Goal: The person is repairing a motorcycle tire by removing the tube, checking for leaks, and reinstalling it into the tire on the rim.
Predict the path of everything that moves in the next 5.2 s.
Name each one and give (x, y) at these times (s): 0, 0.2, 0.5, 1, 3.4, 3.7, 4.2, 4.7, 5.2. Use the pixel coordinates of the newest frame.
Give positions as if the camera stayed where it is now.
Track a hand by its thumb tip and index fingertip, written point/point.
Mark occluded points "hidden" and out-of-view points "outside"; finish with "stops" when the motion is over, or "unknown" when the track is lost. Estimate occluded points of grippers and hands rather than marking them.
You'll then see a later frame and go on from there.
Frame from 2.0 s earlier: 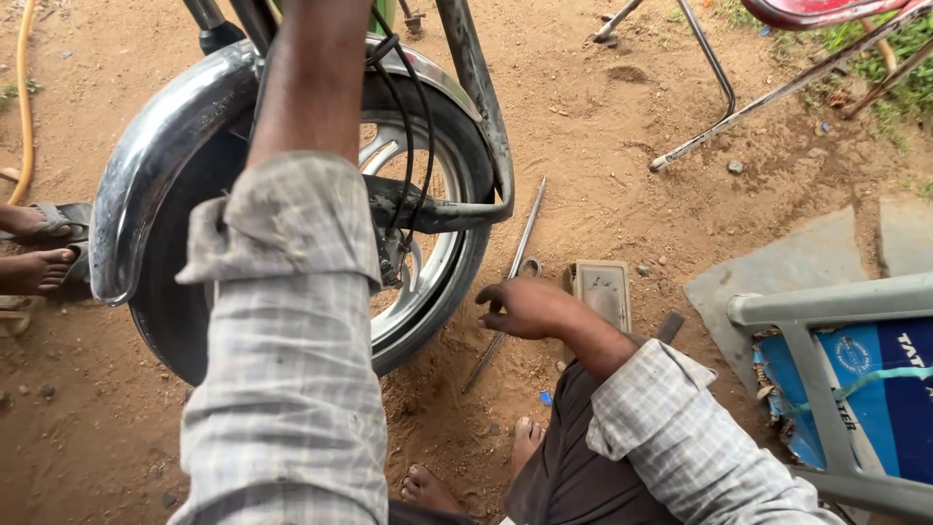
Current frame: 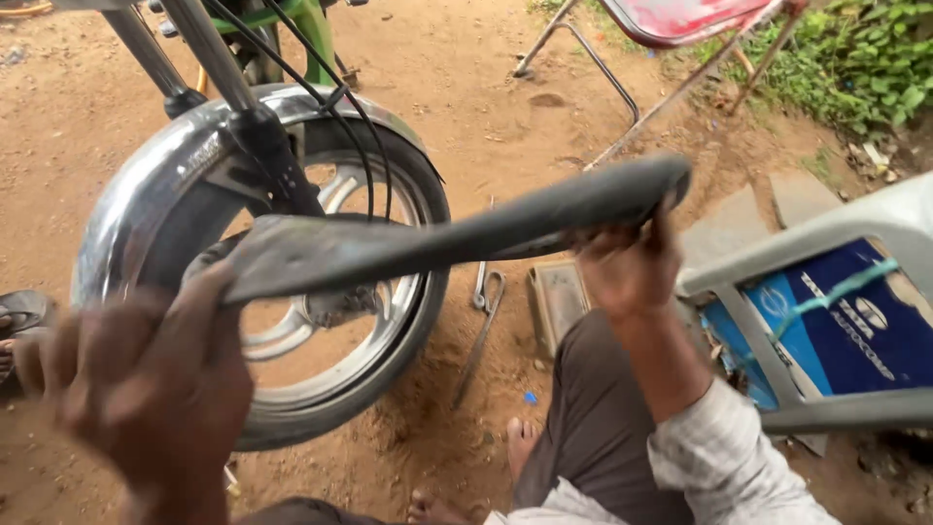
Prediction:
black rubber inner tube: (437, 245) (333, 389) (274, 470) outside (260, 385) (289, 389) (302, 400) (336, 387) (317, 373)
right hand: (672, 201)/(627, 190) (573, 328)/(531, 319) (485, 439)/(472, 451) (336, 348)/(325, 370) (440, 219)/(439, 226) (428, 233)/(434, 240) (420, 287)/(433, 266) (412, 343)/(411, 306) (368, 355)/(375, 348)

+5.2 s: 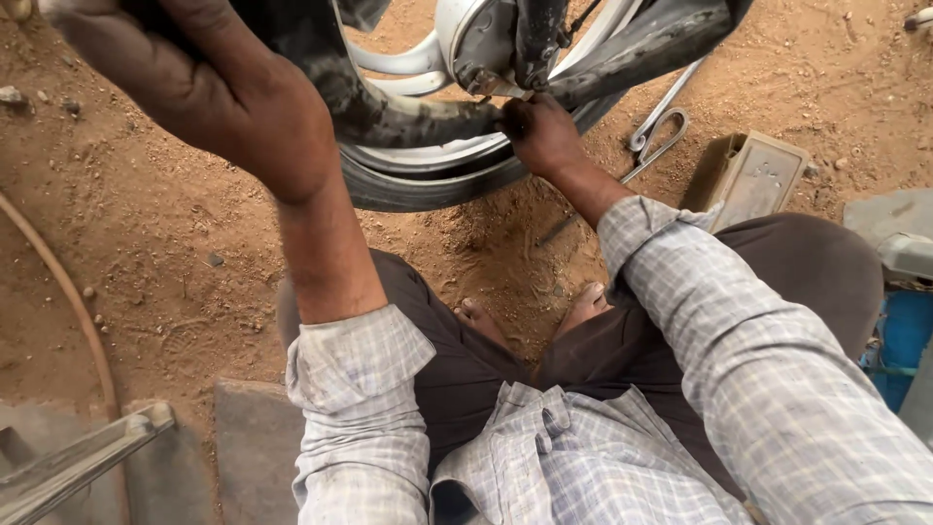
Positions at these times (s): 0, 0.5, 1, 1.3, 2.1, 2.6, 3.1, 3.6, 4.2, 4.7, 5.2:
black rubber inner tube: (445, 120) (477, 143) outside outside outside outside (459, 54) (432, 94) (447, 94) (449, 99) (443, 90)
motorcycle front wheel with tire: (481, 44) (481, 44) (481, 44) (481, 44) (481, 44) outside (495, 32) (489, 32) (483, 42) stops
left hand: outside (265, 14)/outside outside (291, 23)/outside (425, 18)/outside (337, 126)/(209, 137) (376, 140)/(260, 143) (384, 150)/(270, 159) (373, 140)/(258, 152) (364, 142)/(253, 146) (363, 136)/(252, 144)
right hand: (495, 125)/(503, 121) (483, 162)/(487, 146) (469, 150)/(483, 141) (463, 154)/(474, 138) (393, 102)/(376, 75) (371, 42)/(365, 68) (397, 92)/(388, 107) (395, 147)/(382, 156) (499, 174)/(476, 159) (534, 149)/(533, 152) (512, 167)/(498, 162)

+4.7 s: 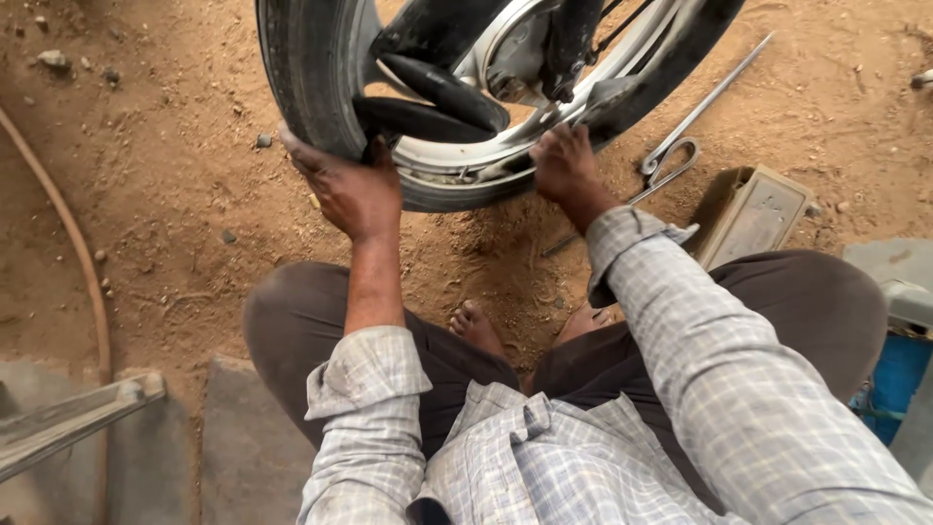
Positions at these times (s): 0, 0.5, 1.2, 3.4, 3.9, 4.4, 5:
black rubber inner tube: (466, 102) (463, 93) (424, 70) stops
motorcycle front wheel with tire: (503, 51) (500, 50) (494, 34) (475, 31) (475, 31) (475, 31) (490, 2)
dark metal rod with loop handle: (641, 191) (641, 191) (644, 182) (536, 120) (536, 106) (537, 123) (532, 128)
left hand: (379, 138)/(273, 130) (378, 132)/(272, 127) (495, 214)/(472, 192) (548, 143)/(541, 155) (543, 126)/(540, 126) (543, 157)/(508, 141) (452, 157)/(453, 179)
right hand: (541, 162)/(540, 165) (518, 178)/(505, 173) (587, 214)/(575, 205) unknown

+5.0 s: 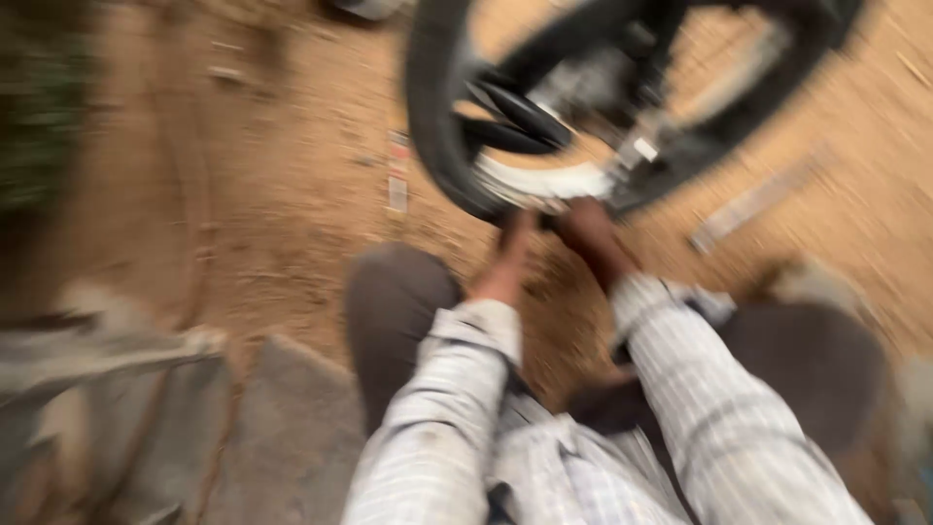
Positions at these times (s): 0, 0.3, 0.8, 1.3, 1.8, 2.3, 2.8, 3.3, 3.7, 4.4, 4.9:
black rubber inner tube: (532, 109) (532, 109) (532, 109) (532, 109) (532, 109) (532, 109) (542, 118) (547, 120) (544, 135) (544, 122) (541, 111)
motorcycle front wheel with tire: (598, 80) (596, 51) (596, 43) (601, 40) (596, 42) (613, 71) (595, 97) (596, 100) (596, 100) (593, 94) (577, 100)
left hand: (535, 200)/(529, 222) (523, 175)/(513, 208) (516, 172)/(501, 222) (516, 175)/(503, 220) (514, 169)/(499, 220) (519, 187)/(513, 228) (520, 207)/(515, 221) (525, 216)/(522, 217) (522, 212)/(516, 209) (520, 216)/(514, 209) (514, 215)/(510, 206)
right hand: (552, 215)/(564, 215) (542, 186)/(552, 184) (539, 188)/(551, 189) (540, 187)/(551, 191) (538, 188)/(551, 189) (545, 205)/(558, 207) (545, 209)/(553, 209) (545, 211)/(553, 222) (564, 203)/(560, 209) (607, 167)/(567, 198) (598, 175)/(557, 195)

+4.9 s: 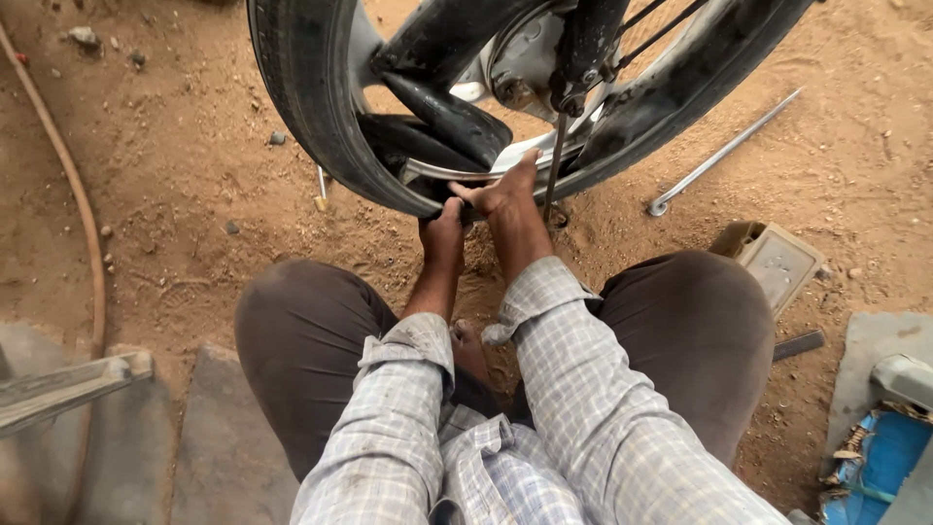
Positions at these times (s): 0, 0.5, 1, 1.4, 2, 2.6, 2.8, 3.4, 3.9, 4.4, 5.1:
black rubber inner tube: (452, 114) (446, 119) (441, 130) (431, 129) (416, 127) (408, 130) (427, 138) (697, 75) outside (698, 134) (652, 159)
motorcycle front wheel with tire: (518, 58) (511, 75) (520, 72) (524, 71) (519, 59) (523, 49) (533, 27) (560, 37) (604, 83) (546, 48) (534, 46)
left hand: (457, 199)/(453, 186) (453, 193)/(451, 183) (454, 187)/(454, 180) (456, 188)/(452, 181) (456, 191)/(454, 183) (453, 172)/(442, 166) (458, 136)/(433, 131) (394, 119)/(304, 121) (544, 71)/(494, 35) (545, 185)/(536, 182) (541, 225)/(552, 182)
right hand: (546, 151)/(504, 170) (534, 160)/(495, 161) (529, 148)/(482, 145) (526, 156)/(480, 151) (528, 154)/(492, 149) (525, 137)/(490, 148) (507, 130)/(499, 143) (689, 114)/(699, 109) (792, 46)/(787, 45) outside (713, 78)/(718, 81)

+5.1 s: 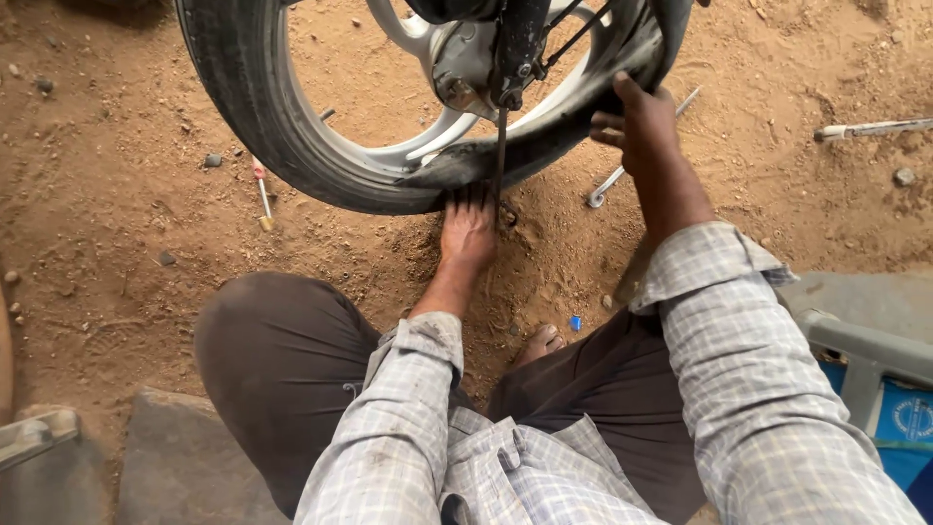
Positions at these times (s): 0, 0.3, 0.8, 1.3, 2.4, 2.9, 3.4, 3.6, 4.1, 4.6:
black rubber inner tube: (569, 124) (563, 92) (559, 117) (570, 119) (606, 100) (610, 102) (603, 128) (599, 85) (583, 94) (583, 87)
motorcycle front wheel with tire: (459, 61) (456, 66) (461, 63) (467, 65) (472, 47) (484, 48) (486, 39) (472, 52) (460, 56) (463, 65)
left hand: (483, 229)/(490, 187) (480, 226)/(486, 191) (476, 238)/(463, 206) (475, 239)/(457, 194) (466, 246)/(451, 199) (422, 194)/(411, 175) (395, 187)/(382, 161) (418, 190)/(407, 182) (475, 212)/(476, 178) (485, 214)/(476, 200)
right hand: (617, 79)/(622, 84) (641, 56)/(631, 53) (585, 111)/(592, 122) (441, 171)/(427, 149) (408, 183)/(418, 185) (541, 149)/(548, 144) (612, 99)/(621, 116) (669, 42)/(659, 37) (583, 135)/(605, 140) (523, 157)/(512, 116)

